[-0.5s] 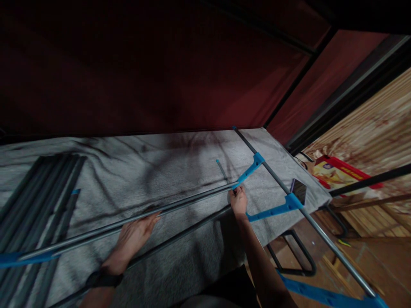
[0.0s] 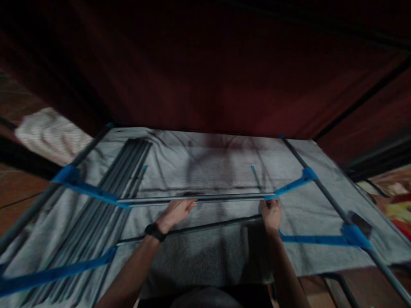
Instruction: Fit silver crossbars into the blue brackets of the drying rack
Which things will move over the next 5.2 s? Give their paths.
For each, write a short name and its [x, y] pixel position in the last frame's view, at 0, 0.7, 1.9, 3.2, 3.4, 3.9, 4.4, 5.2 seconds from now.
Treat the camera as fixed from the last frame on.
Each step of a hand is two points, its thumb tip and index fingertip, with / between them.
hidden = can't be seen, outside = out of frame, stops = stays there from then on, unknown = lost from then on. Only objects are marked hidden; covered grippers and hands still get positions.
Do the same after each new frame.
silver metal crossbar: [198, 228] [198, 228] [198, 225] [200, 221] [210, 221] [213, 220] stops
left hand: [193, 204]/[196, 202] [191, 206]/[191, 208] [186, 232]/[195, 228] [177, 227]/[184, 223] [179, 230]/[189, 222] [183, 229]/[191, 220] [183, 230]/[193, 220] [156, 230]/[164, 223]
right hand: [263, 201]/[263, 202] [263, 202]/[265, 204] [262, 206]/[267, 201] [257, 219]/[259, 223] [252, 223]/[254, 221] [247, 218]/[249, 222] [246, 222]/[248, 223] unknown

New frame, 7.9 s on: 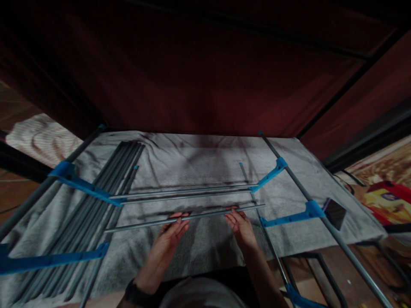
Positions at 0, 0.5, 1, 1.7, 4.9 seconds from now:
silver metal crossbar: [193, 216] [184, 218] [166, 177] [196, 208] [176, 208]
left hand: [181, 219]/[179, 215] [204, 216]/[204, 214] [182, 197]/[183, 186] [188, 215]/[195, 208] [153, 199]/[155, 194]
right hand: [232, 210]/[234, 211] [231, 212]/[231, 211] [217, 221]/[215, 220] [229, 212]/[227, 209] unknown

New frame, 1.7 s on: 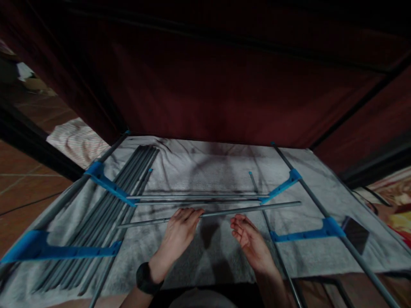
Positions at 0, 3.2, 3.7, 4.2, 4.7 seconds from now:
silver metal crossbar: [207, 215] [189, 212] [186, 205] [165, 187] [210, 190]
left hand: [199, 221]/[206, 214] [169, 202]/[170, 197] [181, 204]/[182, 198] [178, 200]/[180, 185] [193, 206]/[202, 190]

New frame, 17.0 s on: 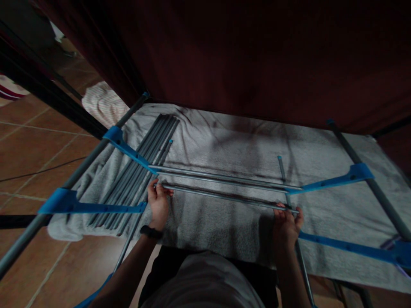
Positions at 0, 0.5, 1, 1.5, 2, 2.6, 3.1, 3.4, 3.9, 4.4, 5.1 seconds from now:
left hand: [161, 184]/[159, 182] [160, 184]/[159, 182] [160, 183]/[159, 182] [161, 183]/[157, 184] [161, 185]/[157, 184] [166, 192]/[165, 184] [172, 192]/[176, 188] [189, 195]/[196, 191] [203, 200]/[212, 196] stops

